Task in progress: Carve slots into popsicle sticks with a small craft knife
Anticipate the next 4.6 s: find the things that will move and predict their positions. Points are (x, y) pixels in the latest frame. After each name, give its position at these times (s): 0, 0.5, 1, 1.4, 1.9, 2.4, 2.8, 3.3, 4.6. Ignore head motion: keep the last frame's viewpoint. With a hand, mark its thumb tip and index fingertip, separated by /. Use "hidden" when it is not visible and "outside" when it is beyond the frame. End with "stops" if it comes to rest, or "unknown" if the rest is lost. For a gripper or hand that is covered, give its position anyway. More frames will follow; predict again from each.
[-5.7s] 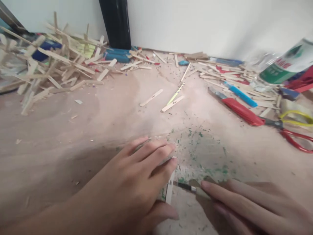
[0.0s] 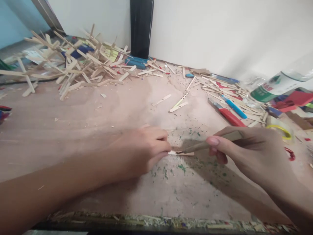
small wooden-handled craft knife: (209, 142) (206, 143) (192, 139) (210, 131) (211, 127) (211, 122) (211, 118) (191, 119) (185, 121)
notched popsicle stick: (177, 153) (177, 153) (176, 154) (179, 168) (178, 166) (178, 158) (169, 142) stops
left hand: (166, 150)/(164, 157) (162, 150)/(163, 159) (163, 152)/(166, 158) (165, 153)/(167, 157) (167, 153)/(163, 156) (166, 153)/(159, 152) (162, 142)/(156, 139) (161, 137)/(159, 144) (159, 136)/(161, 144)
right hand: (201, 135)/(210, 154) (199, 136)/(219, 159) (187, 130)/(194, 156) (193, 126)/(214, 144) (209, 72)/(213, 69) (192, 39)/(190, 42) (246, 52)/(212, 103) (200, 90)/(207, 118) (189, 92)/(208, 117)

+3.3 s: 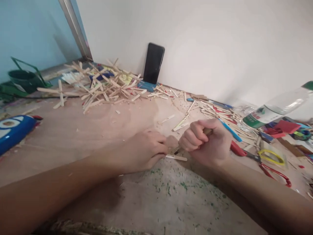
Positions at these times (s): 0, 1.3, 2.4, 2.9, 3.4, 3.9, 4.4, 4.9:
small wooden-handled craft knife: (192, 141) (187, 142) (187, 139) (192, 140) (188, 143) (186, 144) (187, 146) (187, 147)
left hand: (164, 154)/(162, 161) (163, 153)/(164, 161) (163, 151)/(162, 163) (162, 153)/(165, 163) (157, 153)/(162, 163) (160, 154)/(161, 163) (160, 156)/(163, 163) (157, 156)/(162, 162)
right hand: (198, 121)/(204, 141) (190, 122)/(205, 140) (189, 118)/(199, 134) (193, 119)/(207, 137) (192, 123)/(205, 143) (188, 126)/(201, 141) (181, 127)/(199, 144) (179, 139)/(184, 151)

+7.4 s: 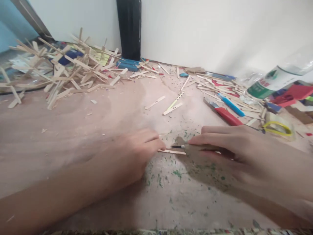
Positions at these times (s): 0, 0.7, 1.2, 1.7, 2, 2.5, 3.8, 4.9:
small wooden-handled craft knife: (195, 148) (188, 155) (186, 155) (184, 155) (184, 157) (185, 158) (184, 157) (193, 152)
left hand: (152, 146)/(158, 158) (157, 147)/(158, 159) (150, 144)/(155, 161) (150, 146)/(154, 162) stops
right hand: (196, 145)/(190, 155) (191, 156)/(178, 155) (189, 158)/(179, 161) (183, 156)/(178, 161) (180, 155)/(184, 166) (175, 163)/(181, 166) (184, 157)/(176, 161) (190, 154)/(186, 156)

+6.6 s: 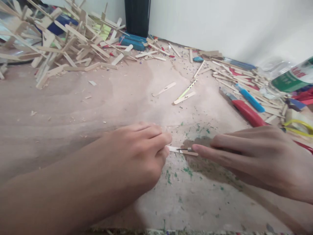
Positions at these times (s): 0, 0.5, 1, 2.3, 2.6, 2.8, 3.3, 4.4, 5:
small wooden-handled craft knife: (196, 150) hidden hidden hidden (188, 150) (192, 152) (197, 152) hidden hidden
left hand: (155, 156)/(156, 163) (152, 161)/(156, 171) (148, 158)/(156, 169) (155, 160)/(152, 172) (153, 162)/(158, 168) (148, 162)/(154, 173) (147, 160)/(159, 164) (155, 162)/(152, 174) (156, 162)/(152, 175)

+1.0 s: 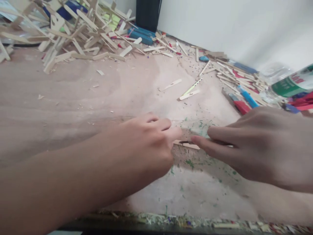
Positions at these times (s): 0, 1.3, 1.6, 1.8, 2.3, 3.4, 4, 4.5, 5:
small wooden-handled craft knife: hidden hidden (192, 143) (195, 146) (200, 146) hidden hidden (201, 147) (202, 149)
left hand: (154, 148)/(160, 160) (159, 151)/(156, 162) (157, 154)/(162, 159) (152, 152)/(158, 163) (152, 151)/(163, 156) (159, 153)/(156, 164) (160, 153)/(155, 165) (164, 149)/(157, 161) (159, 147)/(162, 155)

